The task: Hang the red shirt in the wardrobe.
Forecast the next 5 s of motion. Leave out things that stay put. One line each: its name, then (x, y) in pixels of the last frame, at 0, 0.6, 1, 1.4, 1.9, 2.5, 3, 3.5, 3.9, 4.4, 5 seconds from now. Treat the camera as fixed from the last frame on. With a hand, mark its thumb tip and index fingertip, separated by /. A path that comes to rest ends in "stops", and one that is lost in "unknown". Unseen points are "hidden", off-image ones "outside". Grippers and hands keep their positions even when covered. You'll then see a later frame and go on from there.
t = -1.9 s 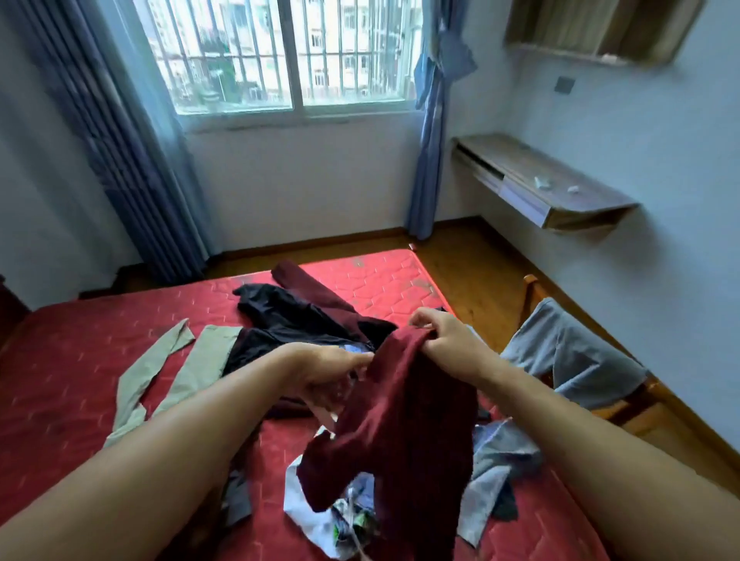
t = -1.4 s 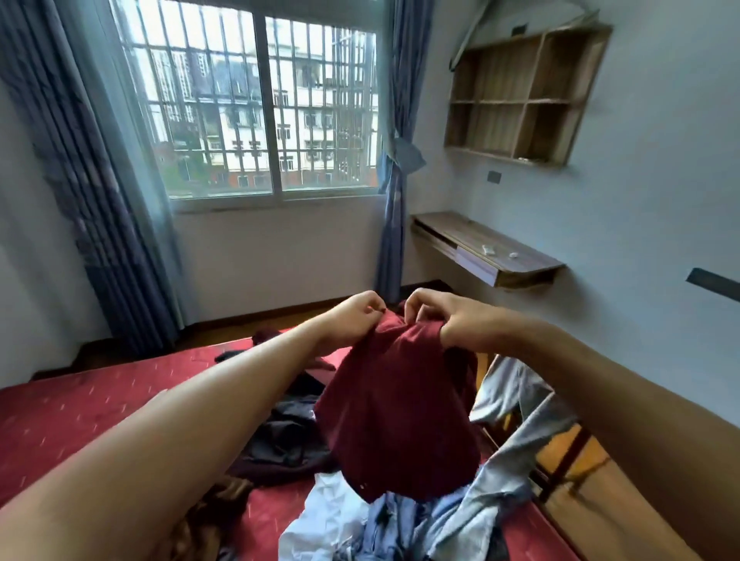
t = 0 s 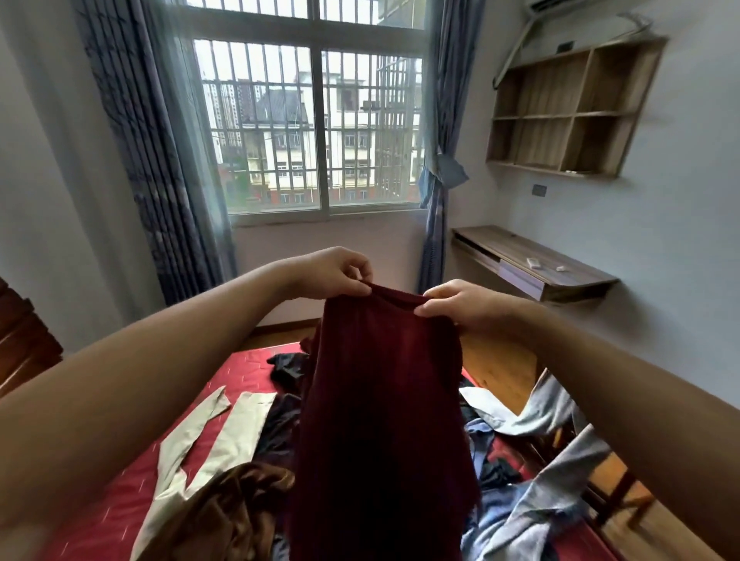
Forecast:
red shirt: (385, 428) (436, 444) (523, 430) outside outside outside hidden hidden hidden hidden hidden
left hand: (369, 291)/(366, 289) (465, 310)/(476, 310) (590, 293)/(577, 290) outside outside outside unknown
right hand: (415, 315)/(425, 323) (510, 270)/(484, 254) (645, 332)/(656, 344) outside outside unknown

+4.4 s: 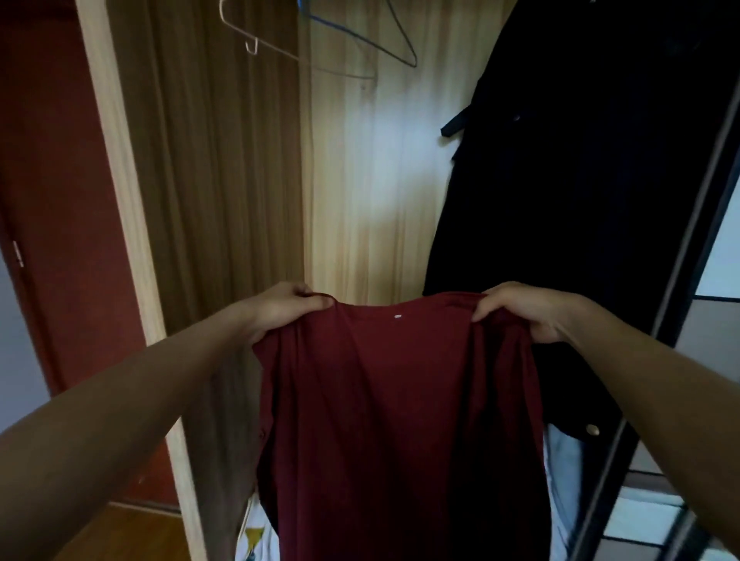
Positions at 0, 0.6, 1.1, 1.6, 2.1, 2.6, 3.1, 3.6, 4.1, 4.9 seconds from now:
red shirt: (405, 428) (339, 289) (365, 409) (362, 382) stops
blue hanger: (364, 21) (364, 21) (364, 21) (364, 21) (364, 21) outside (385, 18) outside outside (348, 254)
left hand: (333, 298)/(325, 308) (319, 211)/(321, 223) (330, 363)/(330, 368) (346, 311)/(343, 309) (356, 164)/(351, 160) outside outside (373, 4)/outside outside (349, 226)/(344, 222)
right hand: (474, 324)/(463, 324) (430, 207)/(436, 216) (417, 366)/(430, 351) (403, 308)/(406, 313) (392, 146)/(403, 149) (400, 109)/(410, 115) (419, 93)/(427, 88) (433, 117)/(439, 114) (432, 134)/(441, 125) (365, 233)/(374, 253)

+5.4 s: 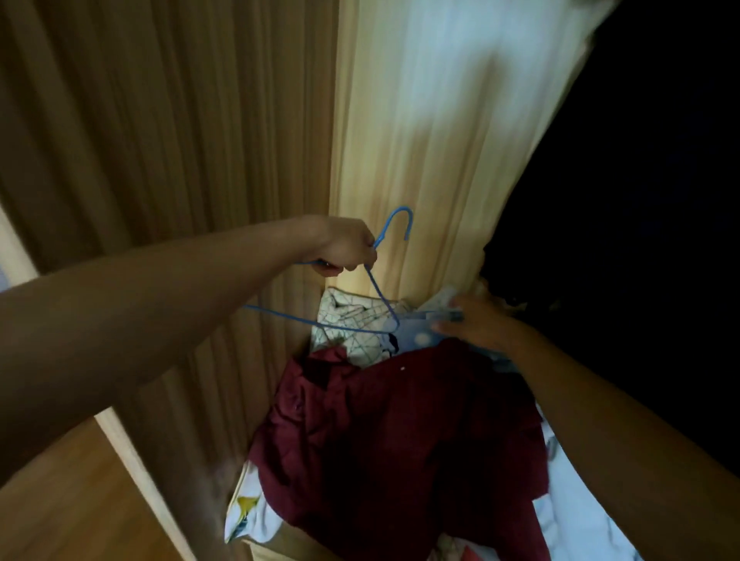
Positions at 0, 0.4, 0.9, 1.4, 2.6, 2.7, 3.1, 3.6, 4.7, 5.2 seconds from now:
red shirt: (399, 451) (399, 443) (417, 419) (429, 412) (461, 341) (476, 339) (458, 300) (484, 266) (435, 15) outside
blue hanger: (341, 295) (349, 333) (374, 280) (417, 278) (520, 208) (520, 218) (537, 155) (538, 77) outside hidden
left hand: (369, 258)/(364, 269) (370, 295)/(367, 309) (390, 224)/(388, 247) (442, 219)/(451, 226) (413, 212)/(417, 217) (404, 193)/(399, 203) (415, 97)/(393, 126) (513, 65)/(530, 67) outside unknown
right hand: (427, 327)/(441, 307) (461, 350)/(466, 337) (515, 264)/(528, 264) (470, 219)/(475, 216) (585, 160)/(610, 171) (588, 170)/(613, 175) (606, 111)/(635, 135) (651, 20)/(676, 75) outside outside

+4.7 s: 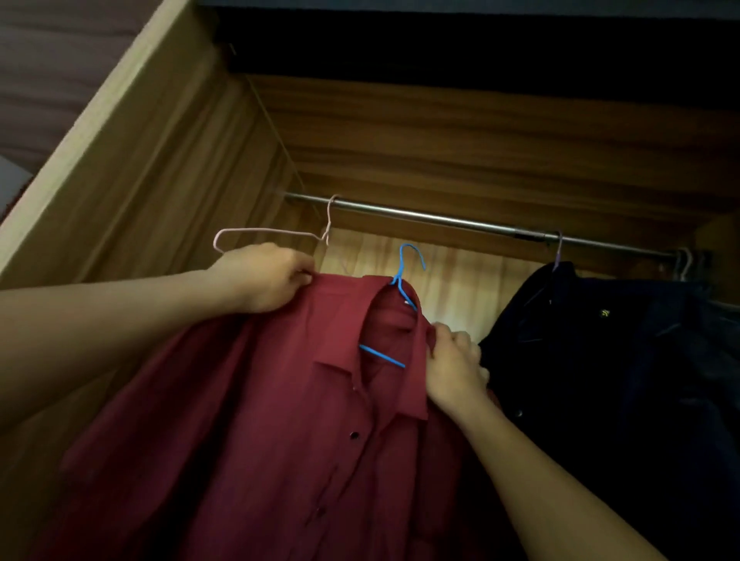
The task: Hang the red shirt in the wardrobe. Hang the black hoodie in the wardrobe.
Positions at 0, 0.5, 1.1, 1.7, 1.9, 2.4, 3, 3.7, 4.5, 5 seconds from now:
red shirt: (301, 434) (321, 366) (358, 406) (372, 456) (372, 456) hidden hidden hidden hidden hidden
blue hanger: (393, 318) (436, 221) (457, 243) (457, 257) (457, 257) hidden hidden hidden hidden hidden
left hand: (311, 276)/(315, 283) (362, 206)/(366, 210) (408, 259)/(395, 267) (246, 505)/(201, 492) outside unknown
right hand: (420, 340)/(428, 334) (425, 321)/(417, 310) (440, 348)/(439, 359) (309, 529)/(324, 515) outside unknown

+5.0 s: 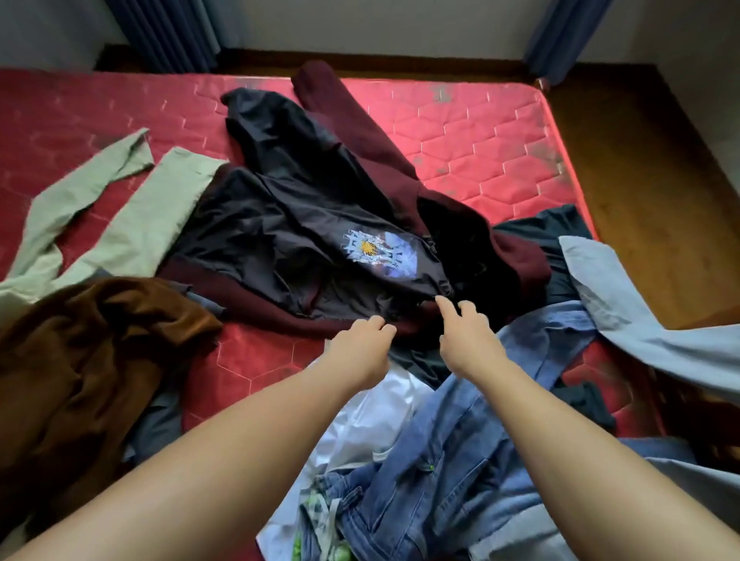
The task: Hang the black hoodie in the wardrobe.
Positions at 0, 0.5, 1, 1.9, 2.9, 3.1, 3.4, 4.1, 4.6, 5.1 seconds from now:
black and maroon hoodie with print: (347, 237) (357, 246) (309, 241) hidden hidden hidden hidden hidden hidden hidden
left hand: (378, 355)/(385, 336) (390, 353)/(389, 322) (311, 297)/(309, 279) unknown
right hand: (449, 338)/(442, 298) (422, 332)/(425, 321) (325, 281)/(343, 282) unknown

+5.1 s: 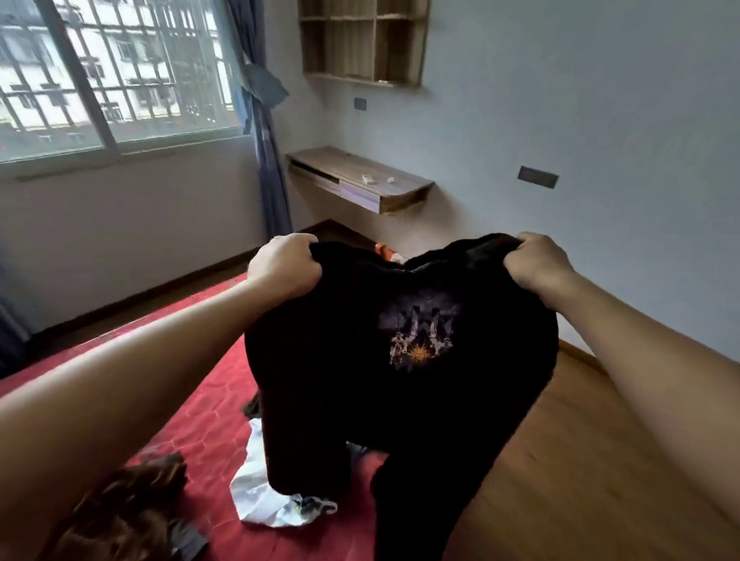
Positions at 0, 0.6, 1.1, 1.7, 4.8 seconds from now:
black and maroon hoodie with print: (399, 364) outside outside hidden hidden
left hand: (310, 267)/(317, 261) (687, 370)/(690, 372) outside unknown
right hand: (516, 260)/(505, 261) outside unknown

